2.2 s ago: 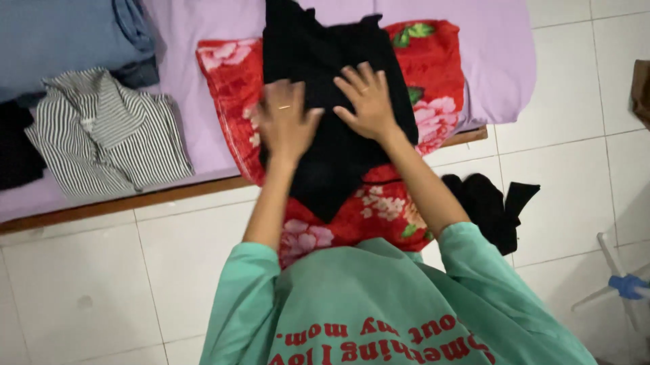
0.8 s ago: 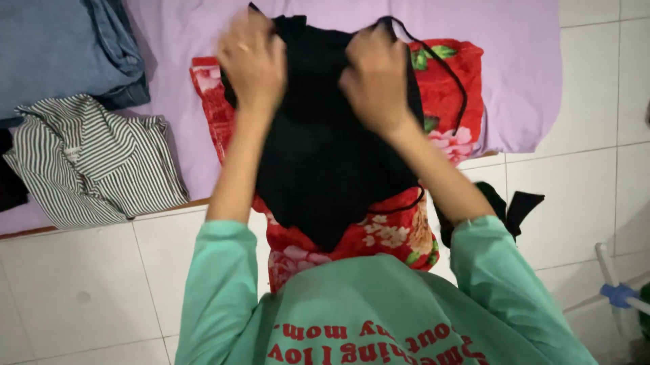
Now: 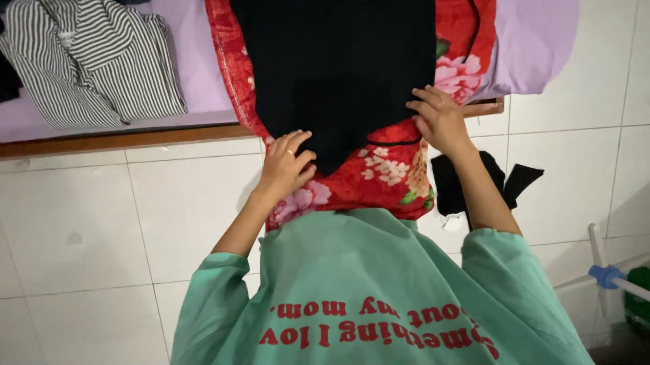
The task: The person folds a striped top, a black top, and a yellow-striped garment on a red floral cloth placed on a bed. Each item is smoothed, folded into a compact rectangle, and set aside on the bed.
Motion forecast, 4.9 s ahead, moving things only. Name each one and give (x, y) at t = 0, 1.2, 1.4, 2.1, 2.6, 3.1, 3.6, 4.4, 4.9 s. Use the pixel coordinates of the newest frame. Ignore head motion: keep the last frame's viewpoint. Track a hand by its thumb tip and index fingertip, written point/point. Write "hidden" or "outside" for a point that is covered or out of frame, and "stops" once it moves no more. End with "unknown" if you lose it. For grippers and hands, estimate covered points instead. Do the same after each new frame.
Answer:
black top with strings: (335, 56) (336, 14) (336, 18) (335, 40) (332, 38) (330, 35) (330, 30) (338, 49) (338, 59)
left hand: (315, 167)/(314, 157) (264, 106)/(260, 112) (266, 108)/(260, 106) (259, 111)/(249, 125) (341, 89)/(340, 64) (314, 105)/(296, 59) outside (293, 91)/(288, 75) (247, 28)/(245, 19)
right hand: (417, 116)/(409, 104) (401, 85)/(399, 79) outside (429, 79)/(436, 48) (386, 52)/(399, 48) (350, 81)/(368, 37) outside (407, 37)/(407, 25) outside

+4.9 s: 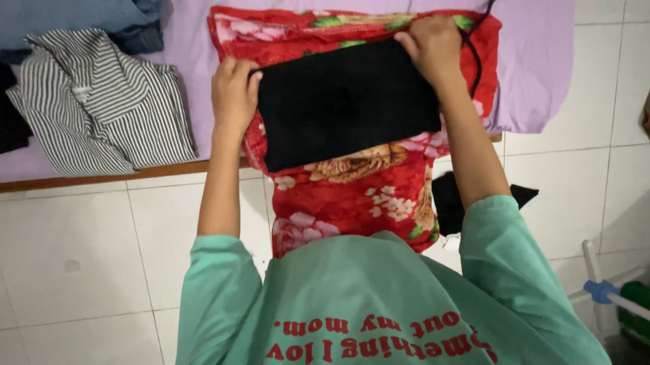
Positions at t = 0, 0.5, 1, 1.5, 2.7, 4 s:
left hand: (259, 74)/(257, 66) (337, 116)/(330, 79) (324, 122)/(328, 101) (317, 132)/(322, 124) (308, 93)/(275, 58) (301, 96)/(322, 74)
right hand: (393, 34)/(415, 37) (382, 70)/(386, 38) (357, 98)/(351, 91) (364, 104)/(356, 90) (424, 51)/(426, 32) (377, 94)/(386, 50)

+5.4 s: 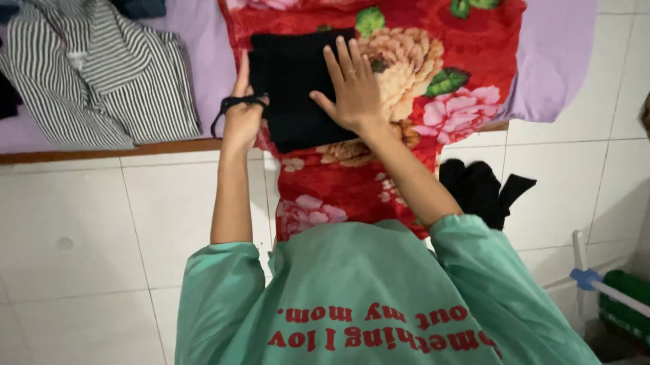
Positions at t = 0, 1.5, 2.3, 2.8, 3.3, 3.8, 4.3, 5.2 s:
black top with strings: (307, 89) (306, 94) (307, 84) (255, 87) (169, 123) (111, 94) (108, 96) (105, 95)
left hand: (264, 105)/(242, 58) (250, 57)/(240, 42) (337, 97)/(319, 75) (252, 90)/(245, 74) (122, 158)/(122, 136) (59, 132)/(37, 123) (137, 102)/(80, 76) (354, 61)/(352, 35)
right hand: (311, 95)/(325, 50) (328, 51)/(326, 30) (341, 90)/(359, 42) (339, 75)/(331, 67) (197, 102)/(194, 71) (163, 81)/(169, 32) (142, 108)/(123, 68) outside

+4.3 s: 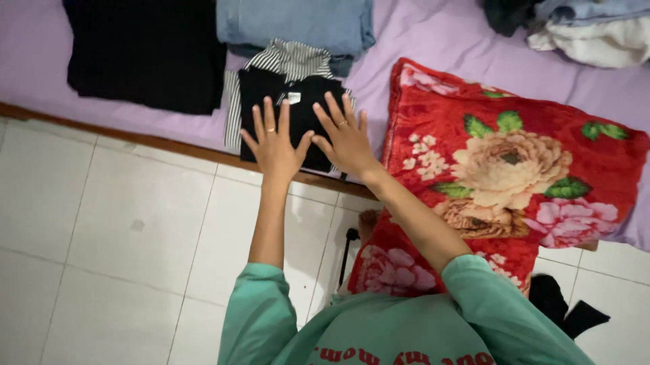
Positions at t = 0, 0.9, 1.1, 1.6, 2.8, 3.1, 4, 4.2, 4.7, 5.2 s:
yellow-striped garment: hidden outside outside outside (524, 224) (491, 195) (543, 161) (538, 155) (537, 168) (551, 169)
left hand: (310, 130)/(283, 101) (490, 147)/(494, 127) (489, 144)/(491, 128) (524, 139)/(531, 107) (416, 153)/(387, 116) (447, 140)/(438, 110) unknown
right hand: (313, 135)/(315, 104) (579, 35)/(592, 2) (585, 18)/outside (583, 95)/(589, 90) (628, 203)/outside (545, 220)/(561, 191) outside (601, 200)/(598, 198) (611, 233)/(607, 230) (549, 186)/(564, 176)

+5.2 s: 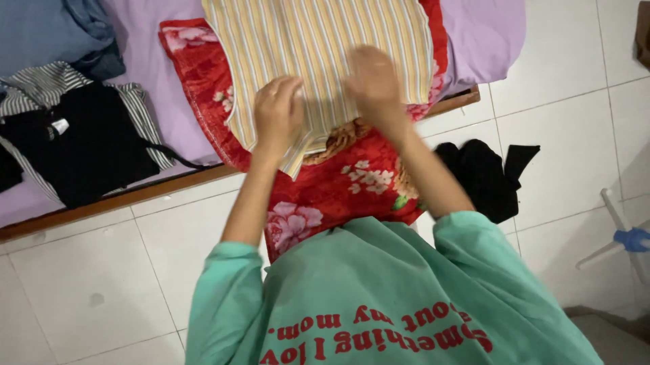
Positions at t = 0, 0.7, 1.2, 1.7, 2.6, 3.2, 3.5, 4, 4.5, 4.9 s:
yellow-striped garment: (327, 63) (328, 62) (327, 53) (326, 29) (326, 56) (328, 52) (321, 49) (321, 57) (322, 53) (328, 55)
left hand: (299, 93)/(301, 82) (251, 146)/(246, 112) (256, 123)/(266, 123) (228, 104)/(231, 108) (235, 141)/(229, 137) (273, 70)/(267, 60) (258, 64)/(260, 60) (315, 115)/(306, 101) (268, 119)/(249, 94) outside
right hand: (347, 77)/(354, 61) (427, 76)/(427, 48) (432, 57)/(432, 69) (424, 45)/(434, 58) (422, 79)/(436, 81) (421, 73)/(420, 66) (414, 71)/(414, 65) (343, 101)/(344, 92) (416, 62)/(418, 55) outside

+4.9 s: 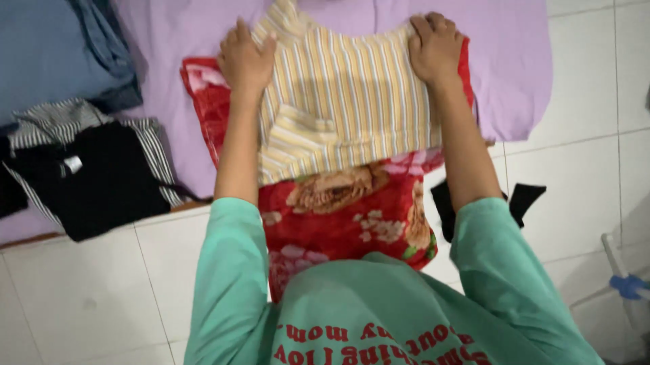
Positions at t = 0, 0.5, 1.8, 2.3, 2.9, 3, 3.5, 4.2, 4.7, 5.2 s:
yellow-striped garment: (347, 99) (339, 96) (342, 109) (341, 110) (342, 115) (341, 115) (340, 114) (338, 114) (346, 113) (350, 107)
left hand: (269, 38)/(242, 23) (238, 62)/(237, 59) (250, 82)/(240, 74) (270, 115)/(255, 86) (252, 117)/(246, 102) (246, 103)/(239, 85) (244, 85)/(226, 68) (295, 150)/(290, 139) (310, 138)/(288, 91) (352, 146)/(353, 117)
right hand: (412, 35)/(414, 18) (443, 49)/(446, 44) (421, 56)/(423, 44) (368, 73)/(364, 54) (334, 107)/(323, 104) (325, 95)/(321, 88) (359, 89)/(371, 54) (337, 119)/(326, 110) (375, 85)/(389, 53) (451, 122)/(445, 103)

